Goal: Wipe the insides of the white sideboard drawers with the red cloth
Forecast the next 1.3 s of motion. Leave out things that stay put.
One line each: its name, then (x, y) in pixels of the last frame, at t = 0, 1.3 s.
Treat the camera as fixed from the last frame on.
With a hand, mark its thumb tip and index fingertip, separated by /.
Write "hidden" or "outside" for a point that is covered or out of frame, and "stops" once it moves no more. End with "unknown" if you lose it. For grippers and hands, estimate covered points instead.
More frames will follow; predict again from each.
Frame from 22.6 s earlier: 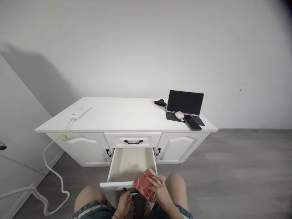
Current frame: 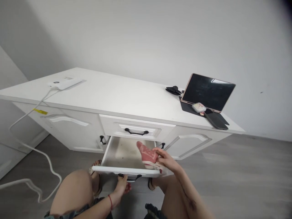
red patterned cloth: (148, 155) (112, 164)
white drawer with black handle: (128, 171) (132, 158)
left hand: (126, 171)/(129, 175) (124, 168)/(124, 165)
right hand: (158, 161)/(151, 152) (121, 168)/(117, 163)

